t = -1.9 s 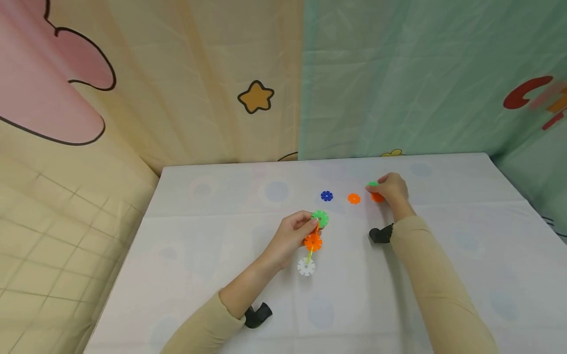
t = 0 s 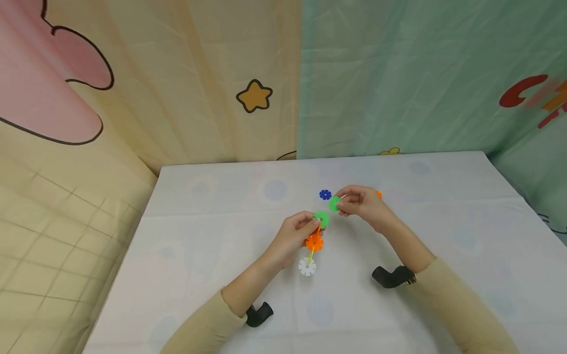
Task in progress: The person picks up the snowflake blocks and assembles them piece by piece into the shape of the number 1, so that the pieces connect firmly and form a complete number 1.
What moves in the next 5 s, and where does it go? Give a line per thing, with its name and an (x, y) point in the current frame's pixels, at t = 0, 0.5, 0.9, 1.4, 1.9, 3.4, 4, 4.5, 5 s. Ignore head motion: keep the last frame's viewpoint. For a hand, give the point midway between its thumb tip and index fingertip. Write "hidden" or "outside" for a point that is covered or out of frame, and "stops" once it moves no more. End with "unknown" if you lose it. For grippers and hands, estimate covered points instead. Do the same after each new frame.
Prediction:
chain of snowflake blocks: (314, 242) (313, 244) (314, 245) (313, 246) (313, 248) (311, 247) (324, 258) stops
green snowflake block: (336, 204) (331, 210) (330, 210) (329, 213) (325, 214) (324, 213) (329, 220) (324, 217) (320, 214)
right hand: (336, 202) (332, 208) (331, 207) (329, 212) (325, 213) (324, 211) (326, 220) (334, 209) (361, 198)

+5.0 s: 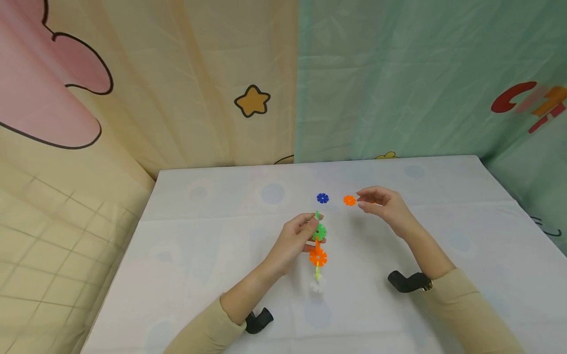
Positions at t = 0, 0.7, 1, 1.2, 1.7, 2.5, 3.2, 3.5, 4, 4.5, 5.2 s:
chain of snowflake blocks: (318, 258) (315, 255) (315, 256) (314, 257) (314, 256) (316, 259) (310, 261) (307, 262) (302, 262) (306, 264) (310, 267)
green snowflake block: (317, 216) (317, 216) (317, 216) (317, 217) (316, 216) (323, 220) (322, 224) (320, 227) (316, 225) (320, 227) (318, 233)
orange snowflake block: (372, 199) (372, 199) (372, 199) (372, 198) (372, 197) (339, 203) (320, 212) (321, 215) (319, 214) (320, 216) (319, 220)
left hand: (319, 219) (318, 219) (319, 220) (317, 220) (318, 220) (323, 222) (323, 228) (321, 231) (317, 230) (320, 230) (322, 224)
right hand: (357, 200) (383, 193) (379, 196) (372, 197) (373, 199) (340, 200) (321, 209) (323, 212) stops

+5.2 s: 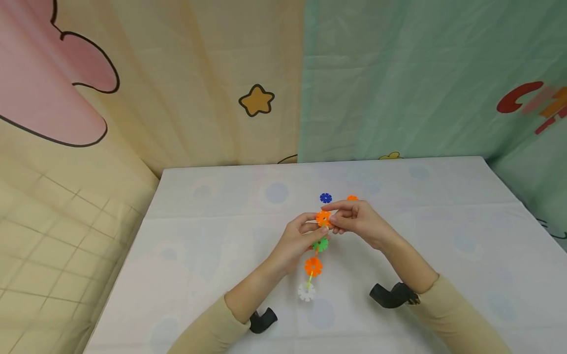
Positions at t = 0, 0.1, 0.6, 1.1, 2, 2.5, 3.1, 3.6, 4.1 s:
orange snowflake block: (353, 199) (353, 199) (353, 199) (353, 199) (352, 199) (354, 199) (353, 199) (339, 201) (329, 205)
right hand: (325, 216) (326, 216) (337, 211) (358, 201) (352, 199) (353, 200) (352, 197) (338, 198) (328, 203)

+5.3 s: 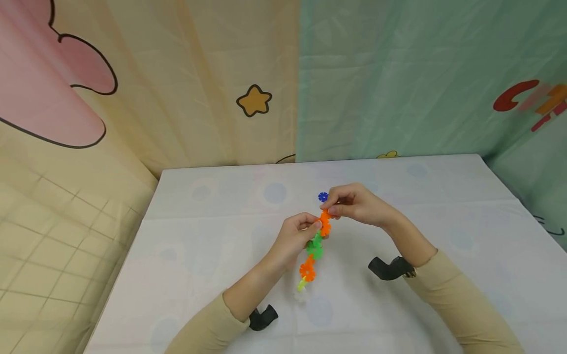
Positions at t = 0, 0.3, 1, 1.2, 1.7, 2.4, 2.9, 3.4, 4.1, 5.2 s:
chain of snowflake blocks: (307, 271) (307, 274) (300, 275) (303, 274) (313, 282) (318, 282) (317, 279) (319, 277) (318, 275) (314, 275)
left hand: (322, 226) (322, 229) (319, 228) (322, 226) (325, 220) (324, 219) (320, 216) stops
right hand: (325, 214) (324, 219) (322, 218) (327, 215) (325, 218) (332, 201) (336, 195) (329, 195) (322, 197) (322, 198)

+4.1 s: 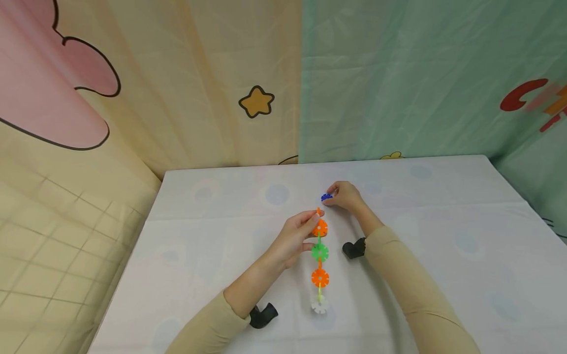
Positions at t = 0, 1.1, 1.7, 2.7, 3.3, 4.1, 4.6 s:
chain of snowflake blocks: (320, 278) (317, 278) (313, 276) (311, 277) (312, 274) (312, 271) (310, 260)
green snowflake block: (319, 240) (317, 240) (313, 240) (313, 242) (313, 240) (312, 236) (306, 224)
orange snowflake block: (320, 228) (317, 229) (313, 229) (315, 230) (314, 228) (312, 224) (305, 213)
orange snowflake block: (320, 212) (317, 214) (313, 213) (315, 216) (314, 214) (311, 211) (303, 200)
blue snowflake block: (327, 198) (327, 199) (321, 196) (315, 206) (314, 206) (310, 201) (301, 191)
left hand: (320, 215) (318, 216) (314, 215) (316, 217) (315, 214) (311, 209) (302, 199)
right hand: (325, 199) (325, 200) (321, 192) (315, 203) (313, 204) (311, 197) (317, 210)

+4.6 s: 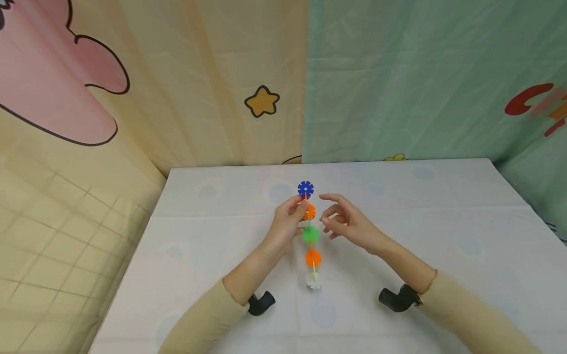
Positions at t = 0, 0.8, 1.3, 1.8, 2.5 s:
chain of snowflake blocks: (313, 259) (315, 250) (317, 244) (317, 231) (315, 224)
green snowflake block: (309, 223) (311, 216) (312, 212) (314, 201) (312, 198)
orange snowflake block: (308, 212) (310, 204) (310, 201) (312, 192) (311, 189)
orange snowflake block: (307, 200) (308, 193) (309, 190) (311, 183) (310, 182)
blue snowflake block: (306, 189) (307, 182) (307, 179) (309, 174) (308, 175)
left hand: (305, 199) (306, 196) (305, 191) (307, 184) (305, 183)
right hand: (320, 209) (314, 233) (316, 228) (317, 216) (316, 210)

